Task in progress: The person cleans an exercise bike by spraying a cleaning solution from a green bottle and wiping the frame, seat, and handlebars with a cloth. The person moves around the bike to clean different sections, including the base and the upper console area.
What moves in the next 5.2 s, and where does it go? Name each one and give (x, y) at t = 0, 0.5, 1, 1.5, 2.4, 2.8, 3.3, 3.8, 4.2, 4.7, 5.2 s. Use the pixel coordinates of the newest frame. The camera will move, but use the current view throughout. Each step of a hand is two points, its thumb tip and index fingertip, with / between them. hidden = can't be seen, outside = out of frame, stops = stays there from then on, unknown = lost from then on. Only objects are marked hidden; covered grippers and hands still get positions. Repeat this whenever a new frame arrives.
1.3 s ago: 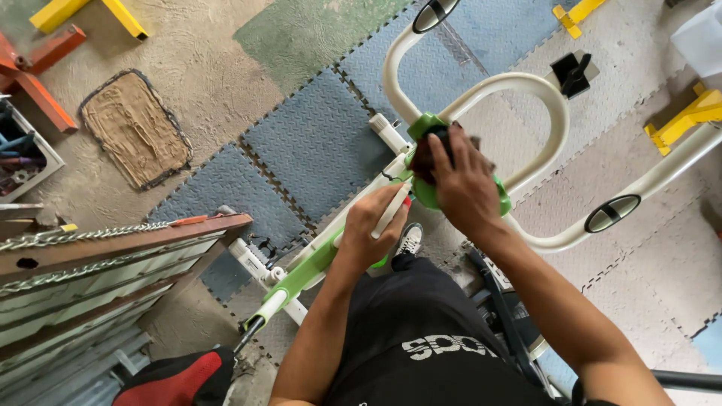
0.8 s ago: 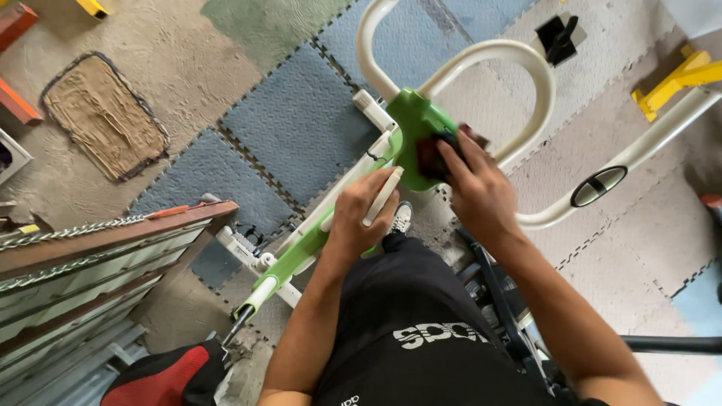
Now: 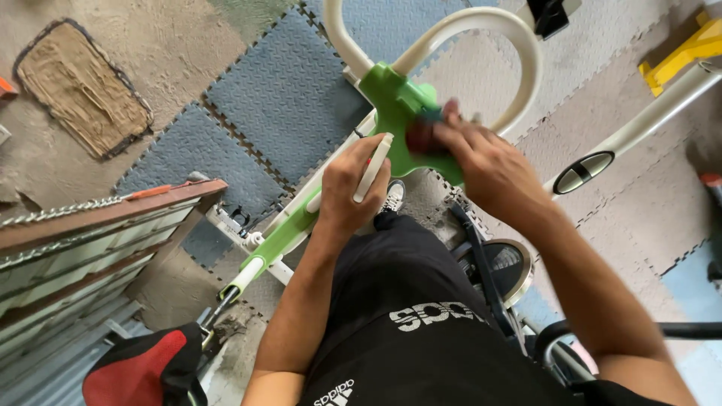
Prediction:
green spray bottle with white nozzle: (365, 197) (417, 194) (423, 188) (444, 190) (505, 224) (529, 215) (478, 198) (422, 190) (390, 208) (355, 219) (343, 224)
dark red cleaning cloth: (433, 130) (469, 170) (460, 177) (534, 204) (658, 101) (633, 123) (580, 101) (511, 44) (432, 30) (460, 34) (475, 133)
left hand: (385, 160)/(385, 135) (453, 170)/(461, 142) (457, 161)/(470, 134) (472, 162)/(481, 137) (554, 197)/(556, 182) (584, 179)/(582, 168) (518, 155)/(515, 142) (441, 140)/(441, 116) (408, 159)/(405, 137) (375, 170)/(375, 151) (370, 184)/(377, 166)
right hand: (454, 158)/(440, 130) (454, 194)/(488, 157) (468, 169)/(468, 188) (526, 216)/(539, 203) (640, 97)/(641, 94) (624, 106)/(644, 89) (561, 99)/(619, 56) (497, 86)/(528, 25) (397, 69)/(398, 33) (458, 56)/(464, 25) (464, 160)/(467, 131)

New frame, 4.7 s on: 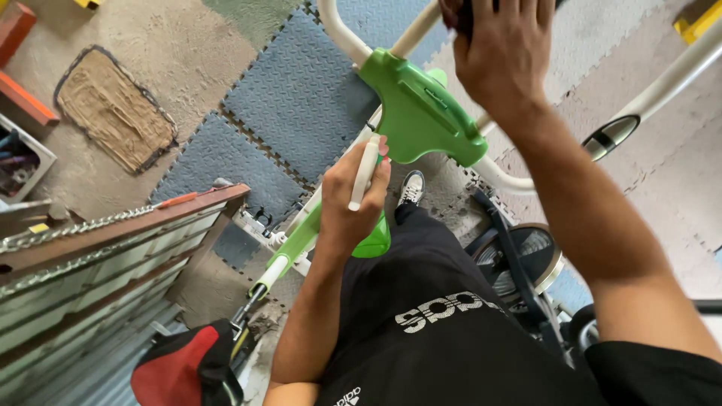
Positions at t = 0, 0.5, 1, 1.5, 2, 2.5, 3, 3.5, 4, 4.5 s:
green spray bottle with white nozzle: (368, 212) (356, 217) (373, 232) (423, 237) (462, 265) (479, 238) (531, 195) (604, 176) (595, 148) (691, 116)
dark red cleaning cloth: (463, 14) (486, 114) (478, 155) (497, 181) (496, 170) (562, 149) (626, 72) outside outside outside
left hand: (384, 161)/(382, 142) (380, 176)/(386, 156) (407, 201)/(413, 180) (445, 198)/(444, 177) (467, 215)/(457, 204) (506, 188)/(504, 160) (558, 128)/(541, 100) (619, 99)/(584, 82) (618, 65)/(585, 45) (679, 33)/(628, 35)
right hand: (462, 36)/(465, 3) (478, 143)/(478, 113) (461, 167)/(490, 134) (507, 199)/(507, 153) (485, 188)/(509, 172) (556, 161)/(549, 153) (622, 84)/(594, 70) outside outside outside

